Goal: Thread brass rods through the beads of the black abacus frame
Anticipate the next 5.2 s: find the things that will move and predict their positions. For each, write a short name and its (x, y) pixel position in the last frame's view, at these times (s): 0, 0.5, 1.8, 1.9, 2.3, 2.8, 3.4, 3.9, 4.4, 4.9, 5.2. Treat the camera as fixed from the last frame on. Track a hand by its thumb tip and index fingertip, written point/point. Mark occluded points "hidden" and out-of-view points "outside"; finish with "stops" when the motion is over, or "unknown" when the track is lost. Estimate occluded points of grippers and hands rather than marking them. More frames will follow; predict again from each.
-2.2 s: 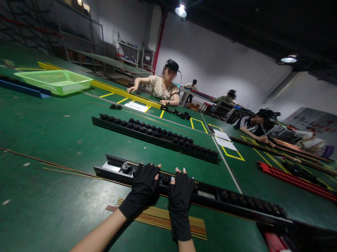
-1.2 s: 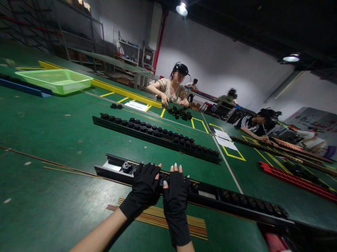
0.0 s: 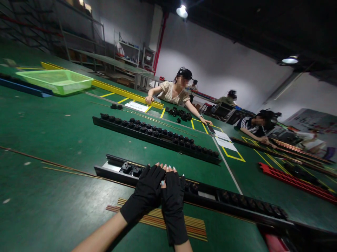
left hand: (161, 183)/(167, 169) (158, 180)/(162, 170) (145, 168)/(148, 160) (145, 169)/(149, 159) (149, 171)/(153, 162) (155, 179)/(159, 167) (160, 182)/(165, 168) (163, 183)/(168, 170) stops
right hand: (166, 181)/(166, 170) (165, 181)/(165, 170) (164, 185)/(163, 171) (165, 185)/(163, 171) (167, 183)/(165, 170) (166, 182)/(166, 171) (166, 182)/(166, 171) (167, 184)/(165, 172) (173, 182)/(176, 170) (181, 180)/(184, 171) (183, 180)/(186, 171)

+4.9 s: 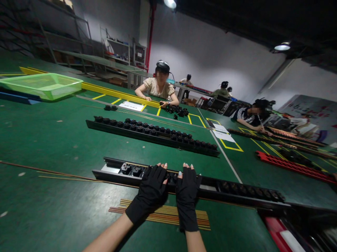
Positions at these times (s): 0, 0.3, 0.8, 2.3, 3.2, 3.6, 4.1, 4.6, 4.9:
left hand: (164, 178)/(168, 166) (164, 179)/(168, 166) (164, 178)/(168, 166) (164, 180)/(167, 168) (162, 178)/(166, 166) (161, 178)/(165, 170) (155, 171)/(155, 163) (147, 167)/(146, 159) (139, 164)/(139, 154)
right hand: (181, 175)/(183, 166) (183, 174)/(185, 166) (189, 173)/(192, 166) (170, 179)/(170, 167) (167, 178)/(167, 166) stops

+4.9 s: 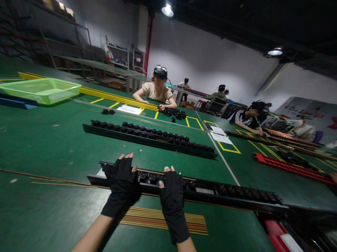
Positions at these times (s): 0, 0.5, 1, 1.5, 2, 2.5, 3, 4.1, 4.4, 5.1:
left hand: (135, 168)/(135, 158) (137, 170)/(140, 160) (145, 173)/(148, 160) (151, 177)/(154, 164) (158, 181)/(161, 167) (160, 182)/(162, 169) (162, 184)/(166, 170) stops
right hand: (163, 182)/(165, 170) (163, 182)/(165, 170) (163, 182)/(165, 170) (163, 181)/(165, 170) (163, 182)/(164, 170) (164, 182)/(164, 170) (164, 182)/(163, 169) (175, 180)/(174, 170) (179, 177)/(179, 169) (181, 176)/(181, 170)

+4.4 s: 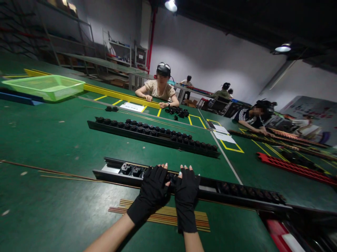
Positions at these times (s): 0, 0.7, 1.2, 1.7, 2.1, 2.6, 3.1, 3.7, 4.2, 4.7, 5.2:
left hand: (168, 181)/(168, 166) (167, 181)/(168, 166) (167, 180)/(168, 166) (167, 181)/(168, 166) (166, 179)/(167, 166) (165, 179)/(168, 167) (164, 180)/(167, 166) (158, 178)/(161, 165) (155, 175)/(158, 166) (152, 173)/(155, 164) (146, 168)/(148, 159)
right hand: (182, 174)/(182, 167) (184, 173)/(184, 167) (182, 174)/(182, 167) (174, 177)/(175, 166) (172, 177)/(174, 165) (168, 178)/(169, 165) (166, 178)/(166, 166) stops

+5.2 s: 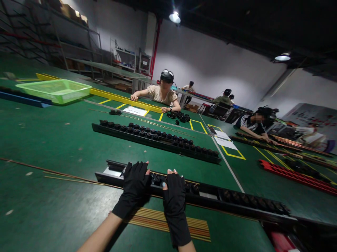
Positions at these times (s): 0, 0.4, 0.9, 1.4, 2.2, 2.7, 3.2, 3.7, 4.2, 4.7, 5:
left hand: (147, 172)/(149, 163) (141, 167)/(142, 161) (148, 173)/(151, 165) (150, 176)/(155, 165) (158, 181)/(162, 168) (160, 184)/(165, 171) (162, 182)/(165, 172) stops
right hand: (166, 183)/(168, 172) (165, 183)/(168, 171) (165, 184)/(168, 171) (166, 184)/(168, 171) (165, 183)/(168, 172) (165, 183)/(168, 172) (170, 181)/(173, 172) (176, 181)/(177, 172) (178, 180)/(181, 172) (182, 179)/(185, 172) (183, 179)/(184, 172)

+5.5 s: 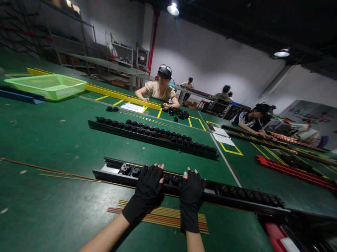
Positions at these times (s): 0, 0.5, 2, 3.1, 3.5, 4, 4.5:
left hand: (160, 179)/(164, 168) (161, 178)/(164, 168) (160, 180)/(164, 168) (161, 180)/(163, 168) (156, 176)/(159, 166) (150, 172)/(154, 163) (146, 170)/(148, 162)
right hand: (186, 176)/(188, 170) (182, 176)/(184, 169) (165, 179)/(169, 168) stops

